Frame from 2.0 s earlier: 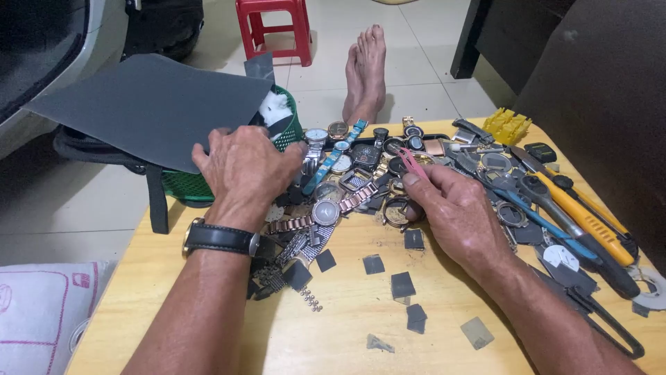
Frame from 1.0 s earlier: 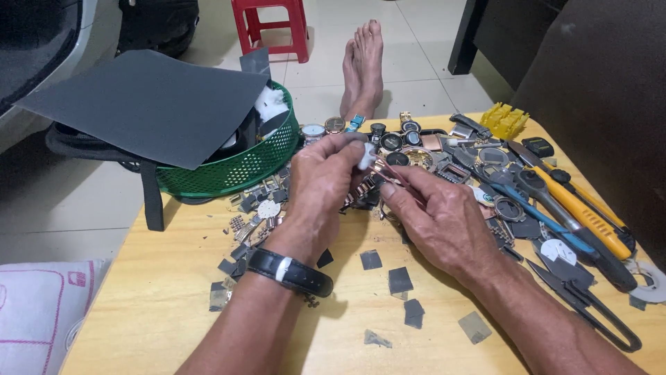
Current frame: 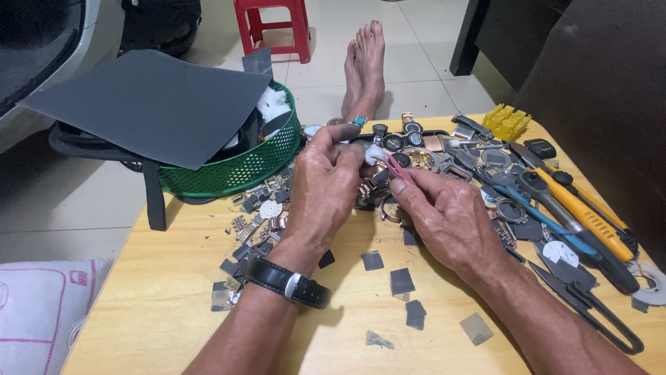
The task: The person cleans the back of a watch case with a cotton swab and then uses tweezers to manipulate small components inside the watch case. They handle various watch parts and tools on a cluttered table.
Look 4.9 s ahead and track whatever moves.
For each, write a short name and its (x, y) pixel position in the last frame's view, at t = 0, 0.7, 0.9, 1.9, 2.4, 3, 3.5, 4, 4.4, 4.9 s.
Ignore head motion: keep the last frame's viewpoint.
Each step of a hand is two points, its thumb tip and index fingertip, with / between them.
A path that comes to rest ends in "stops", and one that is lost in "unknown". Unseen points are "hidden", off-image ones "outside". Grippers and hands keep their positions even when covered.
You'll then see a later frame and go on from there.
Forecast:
pink tweezers: (396, 170) (397, 169) (404, 162) (420, 156) (418, 157) (403, 165) (397, 185) (393, 184) (398, 177) (402, 169)
small white cotton wad: (375, 154) (376, 151) (385, 145) (404, 139) (401, 139) (383, 151) (374, 171) (371, 172) (376, 164) (385, 153)
black square watch case: hidden hidden hidden (364, 149) (369, 147) (371, 161) (379, 181) (373, 177) (364, 166) (375, 175)
left hand: (358, 152)/(359, 130) (367, 151)/(356, 129) (354, 139)/(354, 132) (359, 160)/(349, 141) (371, 162)/(354, 140) (360, 159)/(355, 148) (373, 203)/(361, 164) (375, 200)/(358, 159) (370, 188)/(351, 148) (372, 193)/(361, 154)
right hand: (397, 183)/(389, 184) (401, 183)/(391, 199) (411, 179)/(401, 191) (429, 166)/(419, 186) (426, 170)/(418, 184) (411, 175)/(405, 187) (406, 194)/(399, 203) (402, 195)/(395, 203) (409, 189)/(401, 199) (414, 182)/(408, 190)

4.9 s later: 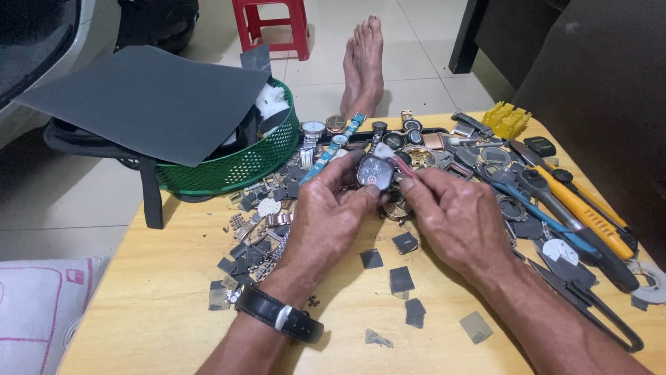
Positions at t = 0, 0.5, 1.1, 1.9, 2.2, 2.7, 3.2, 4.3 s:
pink tweezers: (402, 167) (399, 169) (387, 184) (399, 173) (399, 170) (385, 184) stops
small white cotton wad: (384, 151) (380, 153) (363, 168) (378, 156) (379, 153) (361, 165) (368, 172) (369, 165)
black square watch case: (375, 173) (355, 160) (359, 164) (346, 157) (362, 166) (355, 169) (370, 170) (361, 164)
left hand: (372, 191)/(361, 152) (358, 178)/(339, 144) (362, 182)/(344, 146) (346, 171)/(332, 139) (354, 174)/(353, 145) (353, 168)/(348, 143) (352, 168)/(359, 143) (349, 154)/(360, 159)
right hand: (413, 180)/(407, 189) (409, 183)/(403, 192) (396, 196)/(391, 206) (409, 192)/(402, 202) (409, 188)/(402, 203) (394, 201)/(387, 202) (394, 202)/(385, 208) (394, 199)/(383, 192)

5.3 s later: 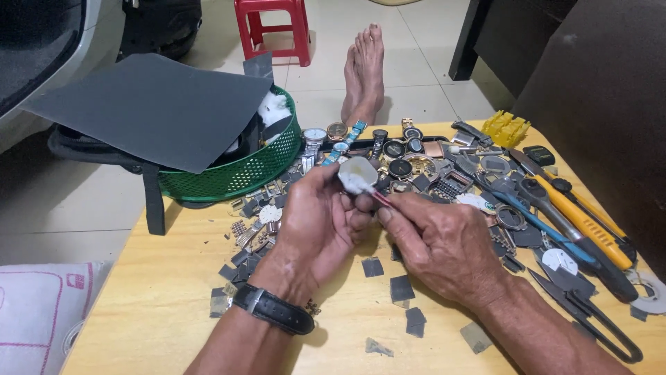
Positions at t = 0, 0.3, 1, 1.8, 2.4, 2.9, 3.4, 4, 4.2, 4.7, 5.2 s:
pink tweezers: (382, 199) (401, 185) (419, 172) (416, 173) (397, 179) (396, 182) (396, 184) (396, 184) (399, 179) stops
small white cotton wad: (356, 184) (378, 165) (396, 155) (393, 157) (375, 160) (377, 163) (379, 165) (384, 168) (384, 162) stops
black square watch case: (358, 174) (374, 185) (372, 140) (367, 155) stops
left hand: (334, 166)/(372, 164) (350, 169)/(385, 185) (375, 133)/(366, 133) (365, 136)/(363, 165) (369, 164)/(374, 160) (377, 166)/(378, 148) (372, 165)/(376, 162) (374, 161)/(371, 141) (323, 149)/(322, 143) (305, 170)/(302, 181) (302, 165)/(312, 153)
right hand: (388, 214)/(380, 216) (405, 200)/(399, 199) (421, 185)/(416, 189) (422, 185)/(413, 187) (405, 192)/(400, 187) (403, 198)/(394, 192) (404, 198)/(395, 196) (400, 198)/(392, 195) (408, 192)/(400, 190) stops

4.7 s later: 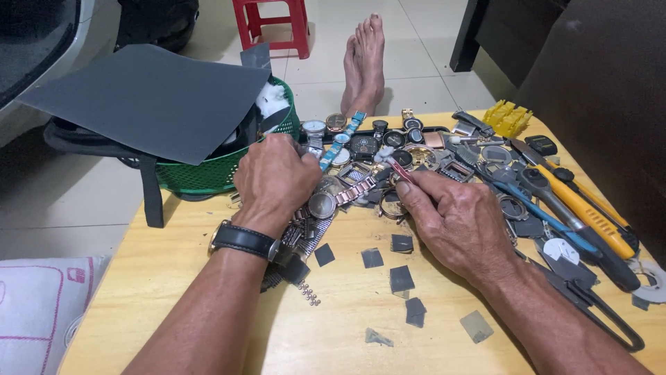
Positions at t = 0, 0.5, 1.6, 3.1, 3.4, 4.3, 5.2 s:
pink tweezers: (402, 172) (399, 170) (401, 169) (407, 166) (398, 174) (397, 179) (391, 187)
small white cotton wad: (385, 153) (384, 154) (384, 153) (392, 147) (380, 160) (377, 166) (368, 169)
round rose-gold watch case: hidden hidden hidden (324, 135) (367, 166) (372, 171) (360, 168)
watch with turquoise strap: (339, 142) (339, 142) (339, 142) (350, 143) (353, 131) stops
left hand: (303, 162)/(301, 174) (300, 157)/(310, 145) (306, 160)/(308, 144) (322, 145)/(311, 128) (355, 174)/(352, 159) (360, 182)/(357, 156) (357, 166)/(357, 156)

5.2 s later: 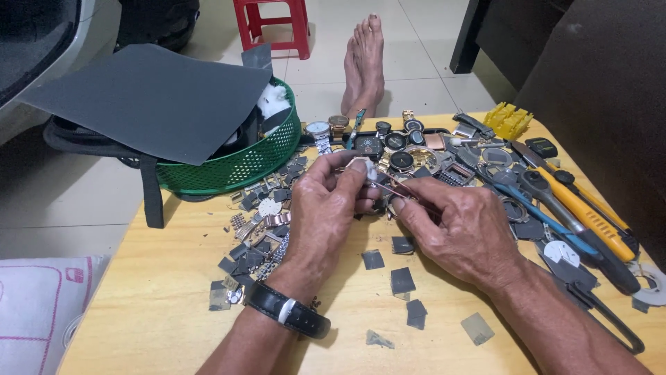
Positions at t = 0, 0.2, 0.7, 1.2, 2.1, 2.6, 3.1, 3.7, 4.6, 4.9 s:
pink tweezers: (391, 187) (391, 187) (402, 175) (401, 175) (393, 182) (403, 171) (394, 177) (390, 180) (388, 184) (384, 187)
small white cotton wad: (368, 170) (371, 170) (380, 163) (380, 164) (367, 165) (385, 158) (372, 166) (365, 162) (367, 168) (368, 168)
round rose-gold watch case: (360, 169) (362, 172) (378, 175) (363, 166) (360, 162) (370, 166) (362, 164) (357, 159) (358, 165) (363, 172)
left hand: (357, 166)/(357, 157) (361, 168)/(362, 157) (377, 189)/(374, 156) (361, 178)/(355, 156) (358, 176)/(348, 150) (371, 181)/(365, 150) (359, 174)/(346, 149) (354, 158)/(357, 152) (358, 177)/(350, 144) (363, 174)/(364, 151)
right hand: (403, 197)/(396, 190) (399, 198)/(394, 190) (412, 189)/(403, 184) (413, 187)/(401, 184) (402, 195)/(389, 190) (413, 182)/(403, 183) (402, 192)/(393, 188) (396, 194)/(388, 186) (399, 198)/(387, 192) (394, 199)/(384, 194)

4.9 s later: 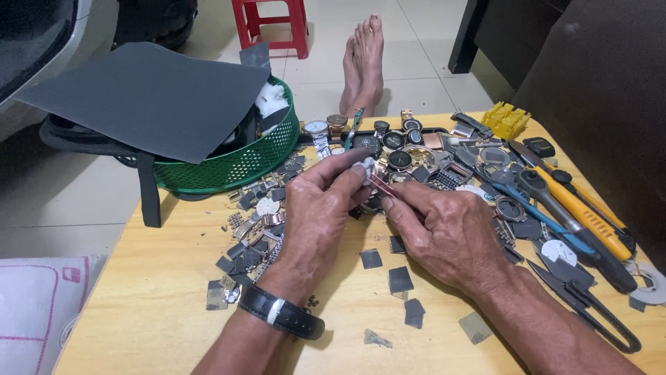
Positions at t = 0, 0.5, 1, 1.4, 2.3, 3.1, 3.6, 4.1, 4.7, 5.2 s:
small white cotton wad: (366, 168) (372, 173) (368, 170) (366, 168) (362, 167) (339, 164) (370, 165) (366, 169) (362, 168) (358, 173)
left hand: (361, 174)/(363, 151) (361, 177)/(364, 164) (357, 173)/(356, 154) (354, 167)/(356, 153) (350, 180)/(340, 147) (351, 176)/(340, 145) (365, 185)/(369, 144) (347, 177)/(335, 144) (348, 168)/(345, 151) (340, 174)/(334, 150)

